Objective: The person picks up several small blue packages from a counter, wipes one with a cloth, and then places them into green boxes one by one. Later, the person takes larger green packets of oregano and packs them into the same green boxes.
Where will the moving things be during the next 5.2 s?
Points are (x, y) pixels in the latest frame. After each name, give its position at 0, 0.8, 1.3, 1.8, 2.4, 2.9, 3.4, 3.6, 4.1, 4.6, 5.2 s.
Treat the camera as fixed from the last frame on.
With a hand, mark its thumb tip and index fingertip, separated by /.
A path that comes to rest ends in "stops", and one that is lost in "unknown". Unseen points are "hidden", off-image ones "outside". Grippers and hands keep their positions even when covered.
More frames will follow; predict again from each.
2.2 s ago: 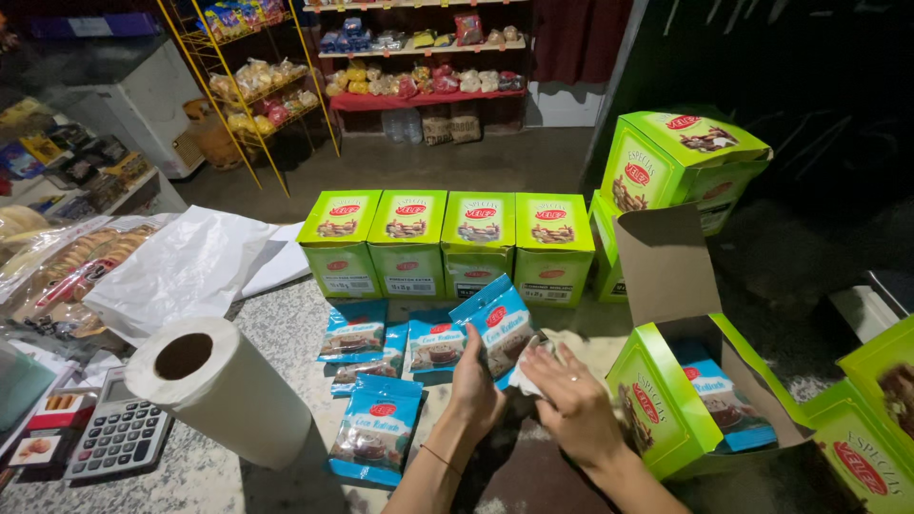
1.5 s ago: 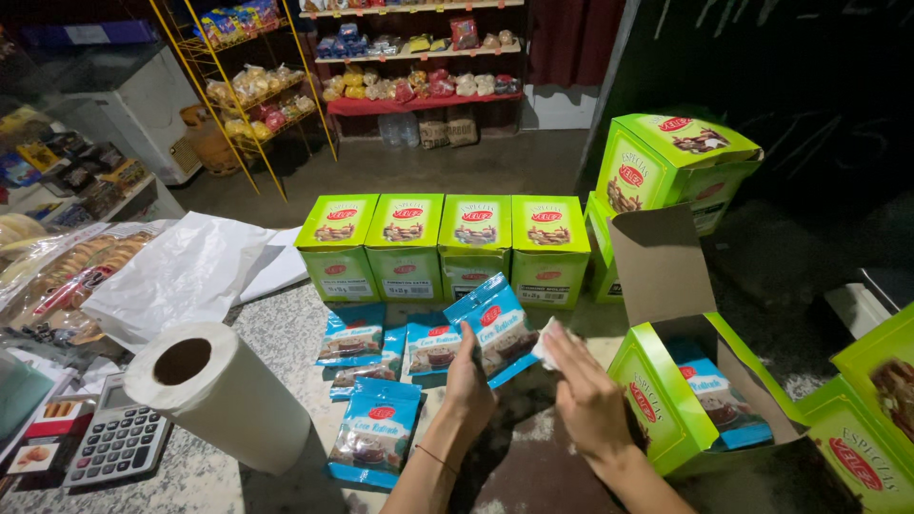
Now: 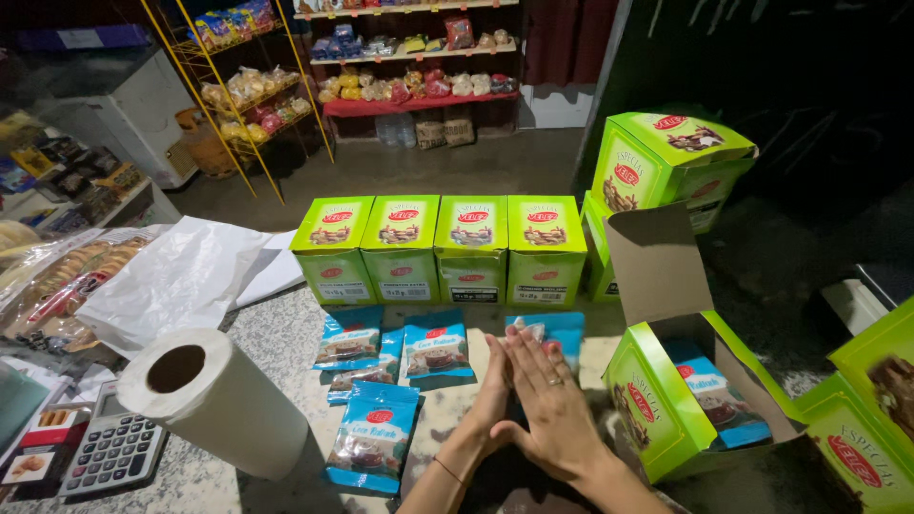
blue shredded coconut packet: (546, 350) (536, 358) (521, 342) (540, 342) (515, 344) (497, 328) (491, 333) (496, 334) (518, 339) (541, 351) (533, 357)
crumpled white wiping cloth: (527, 334) (545, 338) (531, 351) (551, 359) (573, 368) (499, 396) (519, 362) (533, 350) (508, 373) (517, 357) (544, 340)
left hand: (487, 336)/(546, 333) (516, 340)/(525, 332) (491, 330)/(538, 319) (527, 345)/(485, 302) (516, 336)/(516, 349) (480, 320)/(513, 326) (474, 321)/(514, 315) (477, 322)/(517, 320) (474, 324)/(529, 331) (484, 334)/(540, 338) (512, 337)/(553, 333)
right hand: (488, 429)/(507, 343) (513, 404)/(541, 323) (495, 413)/(536, 328) (540, 368)/(540, 359) (540, 369)/(550, 348) (532, 409)/(483, 364) (558, 385)/(516, 338) (567, 380)/(535, 329) (498, 404)/(498, 349) (496, 423)/(506, 342) (512, 397)/(544, 321)

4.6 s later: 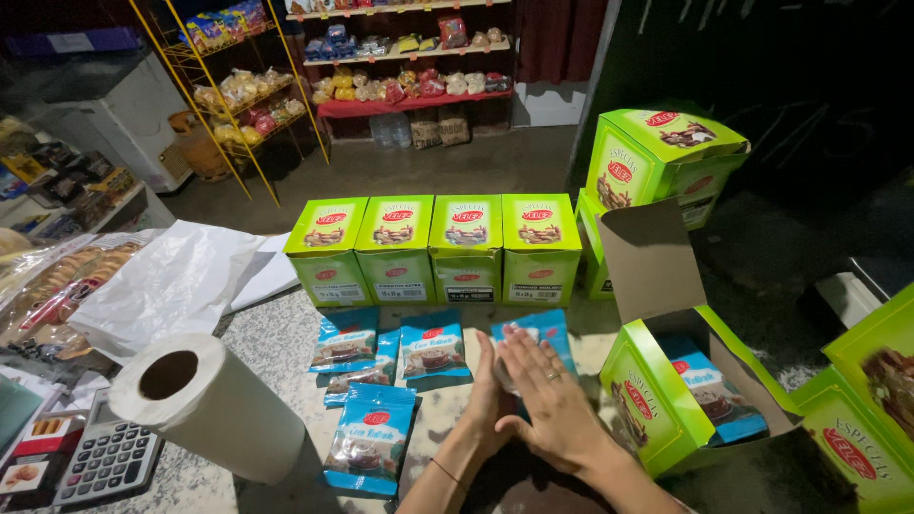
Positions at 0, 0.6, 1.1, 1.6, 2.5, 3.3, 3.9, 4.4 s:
blue shredded coconut packet: (536, 350) (528, 356) (519, 342) (548, 342) (695, 374) (704, 380) stops
blue shredded coconut packet: (433, 351) (433, 351) (433, 351) (433, 351) (455, 346) (476, 364) (489, 340) (486, 330)
crumpled white wiping cloth: (511, 357) (538, 339) (530, 370) (623, 412) (715, 399) (539, 357) (526, 359) (506, 393)
left hand: (478, 334)/(535, 336) (506, 337)/(547, 332) (488, 329)/(537, 323) (484, 328)/(476, 305) (502, 345)/(472, 340) (490, 360)/(452, 324) (487, 327)/(502, 336) (486, 334)/(503, 341)
right hand: (492, 423)/(501, 342) (507, 397)/(539, 319) (521, 391)/(528, 341) (580, 391)/(602, 365) (744, 408)/(711, 390) (534, 368)/(526, 349) (556, 385)/(522, 346) (527, 398)/(490, 376)

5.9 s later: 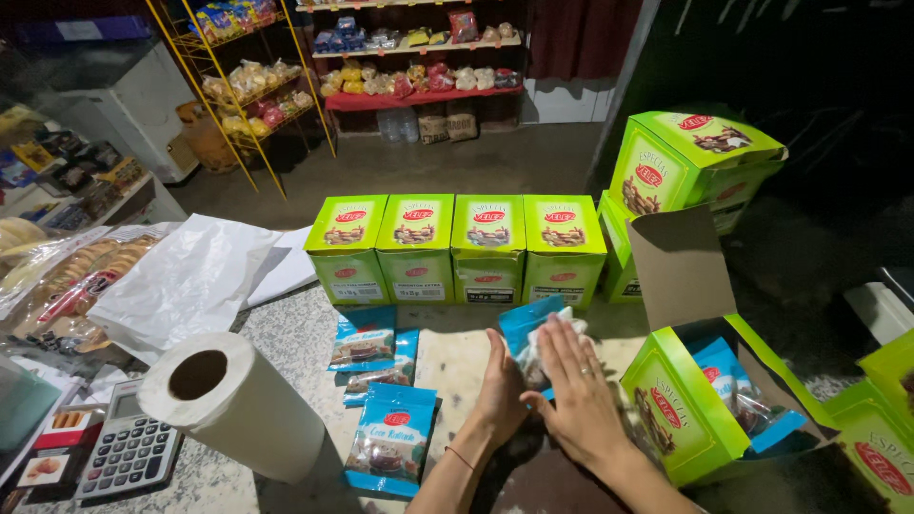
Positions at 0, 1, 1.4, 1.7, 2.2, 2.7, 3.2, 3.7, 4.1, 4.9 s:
blue shredded coconut packet: (537, 343) (549, 353) (547, 364) (531, 345) (552, 348) (538, 347) (518, 337) (522, 336) (527, 343) (549, 351)
crumpled white wiping cloth: (544, 343) (538, 337) (563, 344) (536, 359) (593, 365) (602, 376) (558, 387) (539, 379) (572, 352) (528, 361)
left hand: (493, 329)/(557, 330) (488, 336)/(547, 333) (536, 342)/(566, 344) (509, 331)/(546, 322) (537, 345)/(506, 308) (540, 343)/(547, 331) (523, 334)/(528, 345) (510, 325)/(542, 327) (516, 331)/(540, 338) (486, 333)/(553, 338)
right hand: (521, 393)/(541, 328) (500, 432)/(514, 345) (525, 403)/(564, 319) (505, 415)/(538, 336) (569, 376)/(573, 356) (565, 365)/(572, 356) (554, 385)/(552, 358) (582, 396)/(529, 346) (598, 374)/(572, 323) (505, 426)/(518, 347)

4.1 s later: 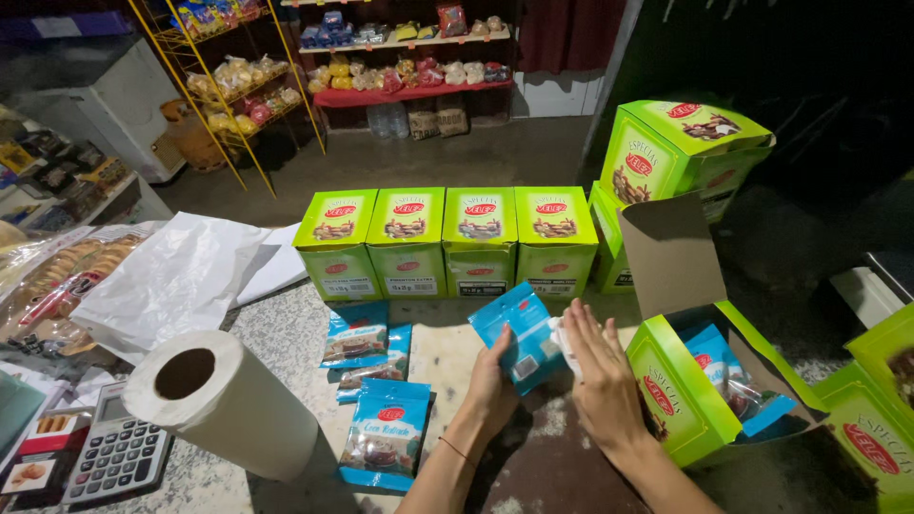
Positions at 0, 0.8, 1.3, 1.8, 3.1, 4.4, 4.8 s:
blue shredded coconut packet: (521, 336) (543, 343) (551, 358) (526, 341) (591, 509) (750, 363) (740, 361)
crumpled white wiping cloth: (566, 343) (522, 353) (549, 332) (541, 355) (566, 375) (815, 375) (776, 359)
left hand: (510, 324)/(534, 330) (479, 326)/(546, 330) (499, 330)/(576, 335) (479, 320)/(490, 323) (541, 362)/(533, 359) (399, 433)/(381, 407) (412, 438)/(344, 393)
right hand: (592, 364)/(566, 314) (500, 418)/(511, 339) (518, 395)/(540, 315) (508, 396)/(539, 327) (588, 400)/(560, 358) (798, 386)/(820, 321) (787, 389)/(774, 344)

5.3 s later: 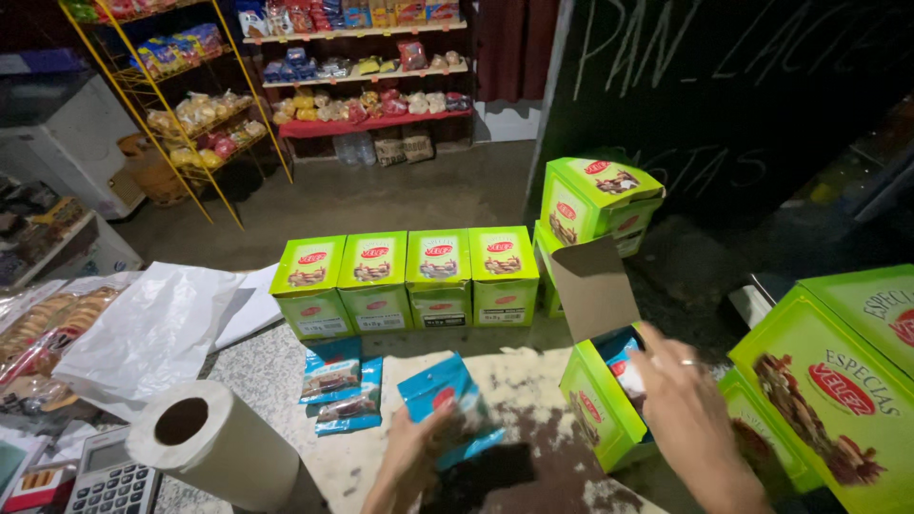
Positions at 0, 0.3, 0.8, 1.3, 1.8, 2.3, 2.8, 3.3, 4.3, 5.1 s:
blue shredded coconut packet: (627, 366) (642, 383) stops
blue shredded coconut packet: (450, 410) (472, 380) (452, 366) (453, 374) (458, 376) (459, 373) (463, 376) (470, 381) (465, 373) (465, 373)
crumpled white wiping cloth: (636, 374) (517, 410) (468, 405) (485, 397) (511, 377) (469, 385) (481, 377) (472, 383) (478, 380) (520, 389)
left hand: (457, 400)/(458, 407) (458, 364)/(475, 368) (453, 361)/(484, 355) (455, 363)/(490, 360) (458, 363)/(490, 357) (425, 358)/(487, 358) (412, 361)/(443, 374) (426, 361)/(450, 374) (437, 360)/(498, 360) (471, 370)/(479, 360)
right hand: (662, 396)/(631, 359) (524, 417)/(497, 371) (496, 419)/(465, 401) (502, 406)/(479, 396) (520, 384)/(510, 368) (460, 424)/(450, 383) (451, 436)/(470, 366) (451, 438)/(468, 366) (471, 416)/(480, 365) (497, 385)/(503, 374)

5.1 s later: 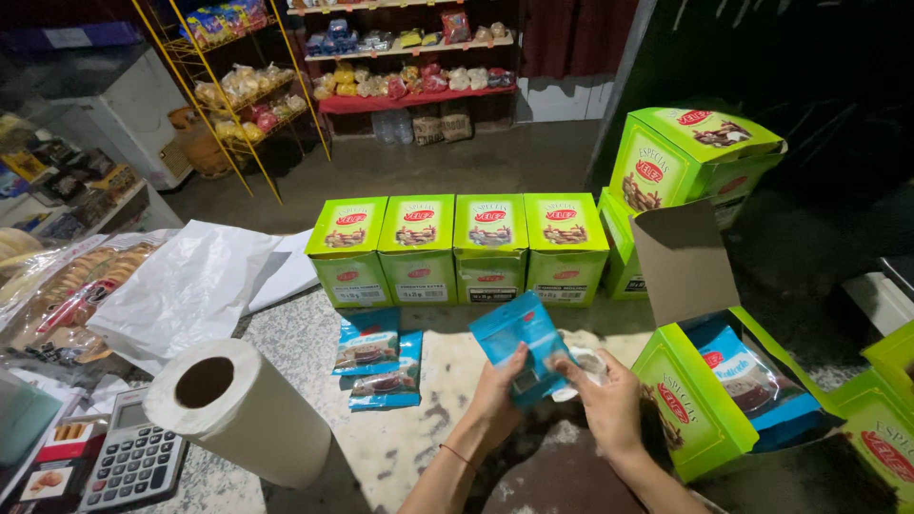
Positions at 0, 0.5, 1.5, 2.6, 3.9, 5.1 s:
blue shredded coconut packet: (524, 347) (516, 336) (523, 350) (539, 363) (761, 371) (748, 372)
crumpled white wiping cloth: (583, 371) (513, 403) (526, 376) (548, 342) (829, 382) (540, 352)
left hand: (526, 346)/(533, 337) (494, 327)/(533, 351) (504, 335)/(544, 340) (517, 336)/(566, 335) (510, 338)/(533, 324) (382, 337)/(335, 337)
right hand: (556, 365)/(562, 354) (547, 414)/(496, 373) (553, 386)/(513, 350) (516, 405)/(550, 325) (805, 401)/(818, 372) (558, 364)/(539, 349)

